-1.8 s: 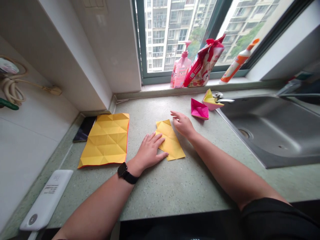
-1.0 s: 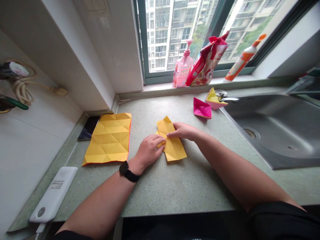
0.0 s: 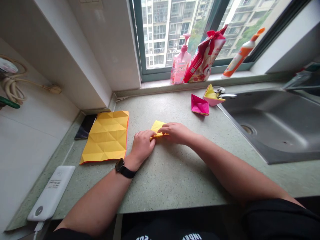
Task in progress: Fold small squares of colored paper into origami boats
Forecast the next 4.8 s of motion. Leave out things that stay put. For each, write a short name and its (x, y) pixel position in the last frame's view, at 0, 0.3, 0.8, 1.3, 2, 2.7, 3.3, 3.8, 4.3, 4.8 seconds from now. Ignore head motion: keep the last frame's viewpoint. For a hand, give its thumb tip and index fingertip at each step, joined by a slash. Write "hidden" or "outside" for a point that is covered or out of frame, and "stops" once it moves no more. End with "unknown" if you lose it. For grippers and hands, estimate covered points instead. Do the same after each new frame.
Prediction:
left hand: (153, 139)/(156, 136) (152, 136)/(155, 133) (150, 135)/(153, 132) (156, 145)/(165, 139) (164, 150)/(164, 139) (163, 150)/(162, 139) (155, 147)/(151, 146) (150, 144)/(144, 150) (148, 143)/(144, 149) (144, 137)/(142, 134)
right hand: (164, 136)/(159, 135) (176, 130)/(171, 130) (177, 127)/(172, 128) (177, 127)/(173, 127) (169, 139)/(166, 139) (169, 143)/(165, 139) (182, 138)/(181, 140) (185, 139)/(184, 142) (175, 138)/(176, 139) (173, 138)/(171, 137)

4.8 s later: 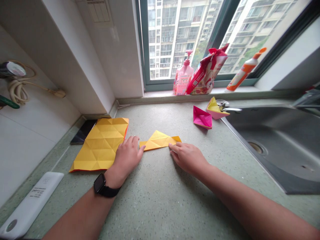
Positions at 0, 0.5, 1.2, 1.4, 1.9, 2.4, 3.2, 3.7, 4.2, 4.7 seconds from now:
small folded yellow paper: (159, 140) (159, 142) (157, 145) (156, 143) (148, 146) (150, 146) stops
left hand: (141, 146)/(139, 143) (152, 154)/(150, 158) (155, 158)/(154, 162) (156, 158)/(155, 159) (158, 156)/(160, 156) (158, 158)/(163, 157) (162, 160)/(168, 160) (163, 164)/(170, 157) (168, 164)/(170, 158) (161, 160)/(162, 161)
right hand: (172, 151)/(170, 149) (172, 148)/(168, 142) (167, 153)/(161, 147) (166, 157)/(162, 154) (167, 153)/(166, 155) (167, 150)/(167, 152) (166, 151)/(166, 148) (169, 150)/(167, 141) stops

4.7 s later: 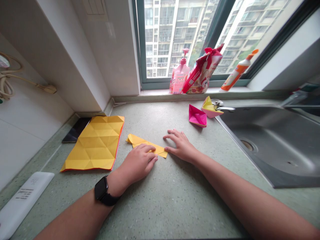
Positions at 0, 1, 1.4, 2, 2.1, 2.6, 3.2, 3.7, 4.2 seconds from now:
small folded yellow paper: (146, 145) (145, 145) (146, 144) (149, 149) (147, 148) (149, 147) (160, 142) (161, 138) (161, 139)
left hand: (156, 158)/(157, 158) (156, 158)/(157, 159) (155, 157)/(157, 160) (145, 147)/(148, 147) (135, 143)/(142, 138) (129, 141)/(134, 141) (147, 150)/(148, 153) (155, 153)/(159, 149) (155, 151)/(157, 146)
right hand: (164, 149)/(163, 140) (159, 151)/(159, 139) (164, 149)/(163, 139) (166, 149)/(163, 144) (166, 149)/(163, 149) (170, 143)/(166, 145) (168, 144)/(162, 142) (163, 148)/(158, 147) (162, 149)/(159, 151)

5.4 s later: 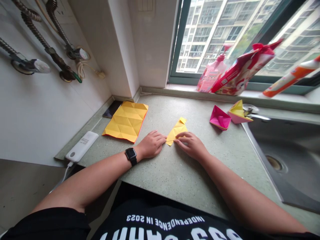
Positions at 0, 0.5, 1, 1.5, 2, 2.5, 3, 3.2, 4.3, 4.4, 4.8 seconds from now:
left hand: (161, 146)/(166, 145) (159, 144)/(166, 139) (159, 144)/(165, 140) (163, 145)/(168, 141) (163, 146)/(167, 146) (163, 145)/(167, 144) (164, 146)/(167, 146) (163, 145)/(168, 144) (168, 151)/(174, 144) (169, 151)/(172, 146) (168, 151)/(169, 148)

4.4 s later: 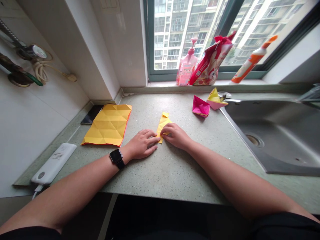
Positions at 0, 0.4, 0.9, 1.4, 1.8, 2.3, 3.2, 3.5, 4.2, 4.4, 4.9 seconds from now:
small folded yellow paper: (163, 126) (164, 126) (164, 126) (164, 125) (165, 126) (166, 127) (160, 126) (155, 120) (163, 124) (166, 123) (162, 121)
left hand: (157, 147)/(161, 142) (157, 147)/(158, 145) (158, 148)/(159, 144) (156, 144)/(157, 145) (153, 145)/(158, 145) (150, 146)/(157, 144) (147, 134)/(149, 134) (142, 120)/(140, 122) (154, 113)/(148, 111) (170, 133)/(164, 125) (157, 133)/(160, 131)
right hand: (162, 136)/(160, 136) (164, 138)/(159, 140) (165, 142)/(160, 141) (163, 142)/(159, 142) (160, 141)/(159, 141) (174, 120)/(172, 122) (170, 125)/(170, 119) (176, 126)/(170, 117) (168, 132)/(170, 118) (168, 129)/(175, 115) (172, 127)/(170, 120)

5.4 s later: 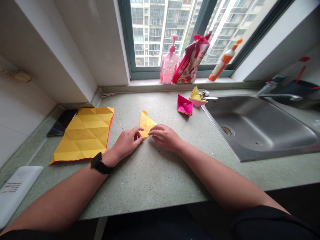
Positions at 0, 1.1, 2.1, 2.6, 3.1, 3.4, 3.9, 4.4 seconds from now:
right hand: (154, 137)/(147, 138) (153, 142)/(145, 139) (153, 143)/(146, 139) (153, 142)/(146, 137) (149, 146)/(143, 142) (146, 153)/(140, 146) (146, 156)/(139, 147) (150, 142)/(146, 140)

